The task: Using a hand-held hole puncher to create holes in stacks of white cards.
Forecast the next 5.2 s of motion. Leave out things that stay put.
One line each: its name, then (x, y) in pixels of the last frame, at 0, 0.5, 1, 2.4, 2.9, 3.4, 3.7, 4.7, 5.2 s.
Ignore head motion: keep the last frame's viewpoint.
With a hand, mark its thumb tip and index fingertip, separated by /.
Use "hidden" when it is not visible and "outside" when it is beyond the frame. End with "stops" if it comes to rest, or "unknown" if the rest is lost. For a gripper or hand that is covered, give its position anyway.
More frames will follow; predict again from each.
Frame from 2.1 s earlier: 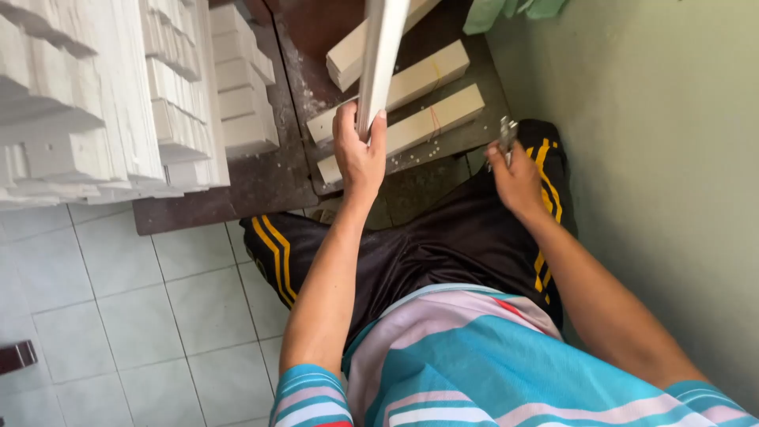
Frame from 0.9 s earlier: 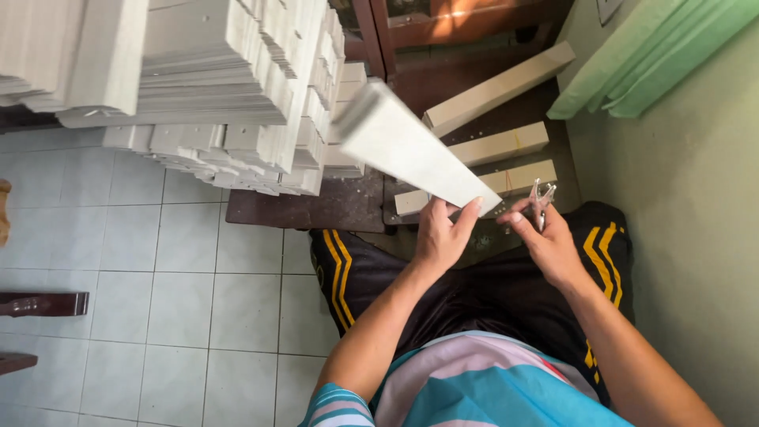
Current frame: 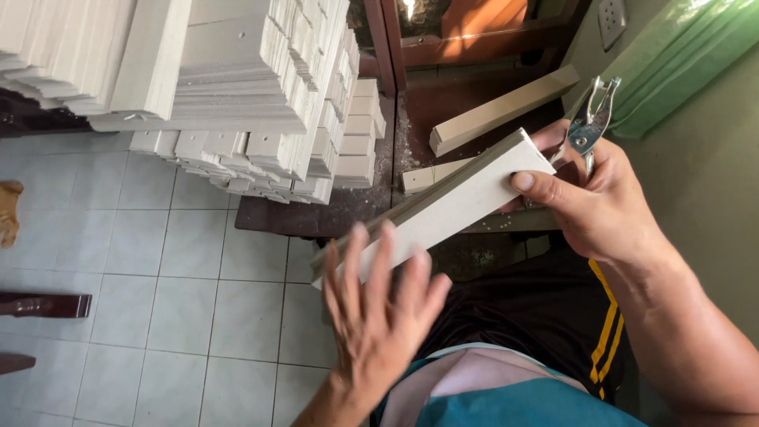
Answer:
metal hand-held hole puncher: (589, 125) (555, 134) (597, 244) (600, 248) (599, 247) (590, 245) (592, 244) (595, 239) (596, 238)
stack of white card strips: (436, 209) (276, 62) hidden (163, 2) outside (166, 34) hidden hidden hidden
stack of white card strips: (505, 108) (505, 108) (505, 108) (505, 108) (505, 108) (505, 108) (505, 108) (540, 78) (537, 64)
left hand: (450, 281)/(420, 257) (299, 141)/(237, 81) unknown
right hand: (518, 183)/(518, 164) (527, 164)/(507, 142) (577, 250)/(573, 245) (582, 249)/(578, 248) (582, 248)/(579, 248) (574, 247)/(575, 242) (576, 245)/(576, 241) (579, 240)/(579, 236) (579, 240)/(580, 238)

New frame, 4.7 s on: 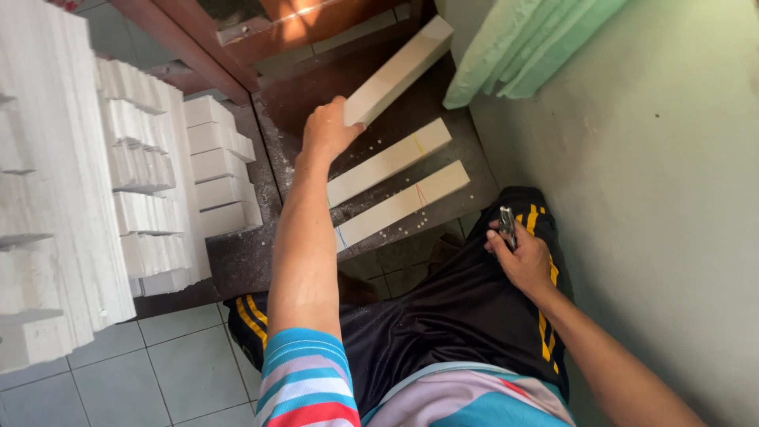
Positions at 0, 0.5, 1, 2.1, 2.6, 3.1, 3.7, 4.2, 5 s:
metal hand-held hole puncher: (508, 227) (508, 225) (506, 232) (493, 234) (485, 242) (443, 284) (438, 279) (422, 276) (424, 271)
stack of white card strips: (396, 72) (379, 59) (302, 188) (321, 238) (327, 240) (332, 228) (335, 229) stops
left hand: (361, 126)/(343, 110) (350, 115)/(333, 102) (326, 237)/(309, 229) (361, 277)/(353, 271) (354, 266)/(370, 249) (377, 256)/(379, 241) (384, 255)/(374, 242) (387, 254)/(375, 241) (391, 256)/(378, 245)
right hand: (493, 232)/(492, 227) (493, 232)/(494, 227) (490, 237)/(491, 232) (480, 241)/(481, 239) (474, 249)/(477, 242) (439, 300)/(440, 293) (441, 293)/(452, 295) (423, 290)/(435, 293) (428, 286)/(433, 279)

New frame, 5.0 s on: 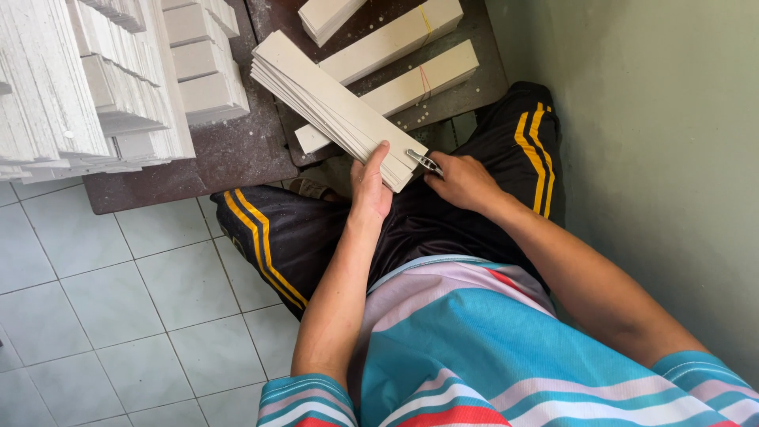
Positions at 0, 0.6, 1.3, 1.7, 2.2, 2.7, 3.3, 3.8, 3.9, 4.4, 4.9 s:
metal hand-held hole puncher: (425, 163) (450, 157) (429, 169) (424, 166) (427, 157) (436, 170) (421, 169) (426, 165) (426, 164) (435, 160) (433, 171)
stack of white card strips: (337, 110) (338, 109) (340, 109) (339, 108) (340, 106) (343, 103) (344, 105) (345, 103) stops
right hand: (427, 177)/(433, 172) (447, 170)/(458, 179) (428, 185)/(430, 192) (421, 187)/(420, 182) (430, 174)/(438, 178) (435, 182)/(446, 191) (419, 187)/(422, 194) (425, 185)/(422, 180) (427, 183)/(425, 177) (436, 175)/(439, 176) (430, 187)/(433, 193)

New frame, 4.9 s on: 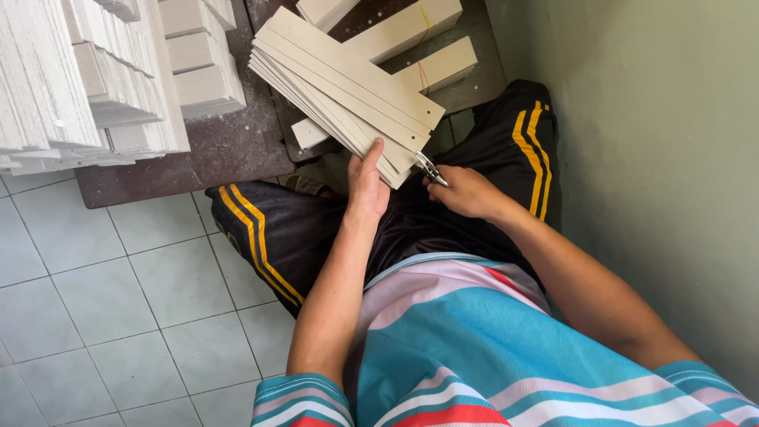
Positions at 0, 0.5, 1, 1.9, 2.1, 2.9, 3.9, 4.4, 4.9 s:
metal hand-held hole puncher: (431, 168) (420, 165) (423, 159) (426, 174) (418, 169) (421, 158) (420, 174) (416, 169) (420, 157)
right hand: (427, 185)/(430, 191) (416, 184)/(417, 183) (426, 176)/(433, 171) (422, 188)/(427, 195) (416, 184)/(419, 191) (425, 176)/(437, 174) (416, 189)/(420, 198) (411, 189)/(412, 185) (424, 177)/(435, 175)

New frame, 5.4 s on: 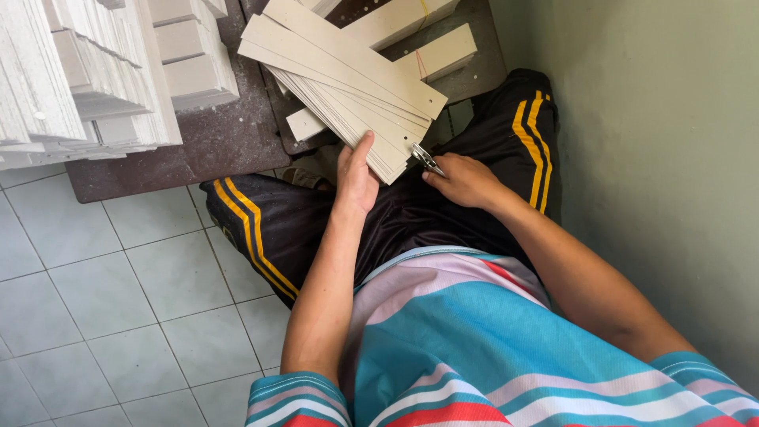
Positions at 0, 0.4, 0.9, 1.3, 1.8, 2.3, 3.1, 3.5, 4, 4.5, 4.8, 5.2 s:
left hand: (374, 130)/(370, 128) (376, 129)/(369, 129) (381, 127)/(369, 124) (378, 129)/(371, 128) (389, 123)/(377, 122) (381, 125)/(374, 125) (380, 126)/(371, 126) (383, 124)/(372, 122) (388, 126)/(376, 123) (385, 122)/(375, 123) (376, 130)/(372, 130) (380, 127)/(369, 124)
right hand: (424, 174)/(439, 182) (428, 177)/(438, 183) (413, 177)/(416, 182) (410, 179)/(411, 175) (426, 171)/(433, 166) (427, 173)/(441, 179) (426, 178)/(432, 183) (413, 178)/(417, 185) (416, 178)/(415, 174) (425, 172)/(429, 175) (428, 176)/(438, 182) (415, 183)/(420, 191)

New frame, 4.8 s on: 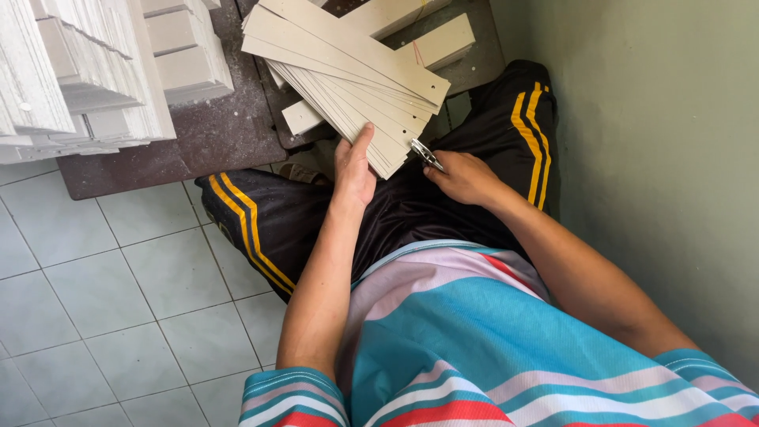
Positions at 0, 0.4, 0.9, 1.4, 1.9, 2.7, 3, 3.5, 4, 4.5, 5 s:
metal hand-held hole puncher: (427, 155) (418, 162) (412, 153) (418, 143) (420, 157) (411, 154) (416, 148) (433, 152) (418, 162) (414, 156) (420, 146)
left hand: (372, 124)/(368, 125) (376, 121)/(365, 118) (381, 120)/(371, 116) (388, 118)/(373, 116) (383, 117)/(366, 116) (379, 117)/(371, 116) (381, 118)/(371, 118) (369, 117)/(368, 115) (371, 122)/(365, 120) (375, 120)/(369, 117) (379, 119)/(369, 119)
right hand: (425, 171)/(435, 176) (412, 177)/(417, 185) (408, 175)/(407, 172) (421, 163)/(432, 162) (415, 173)/(425, 181) (409, 175)/(407, 170) (419, 165)/(430, 162) (430, 167)/(441, 175) (415, 176)/(419, 185) (410, 176)/(410, 174) (423, 164)/(433, 162)

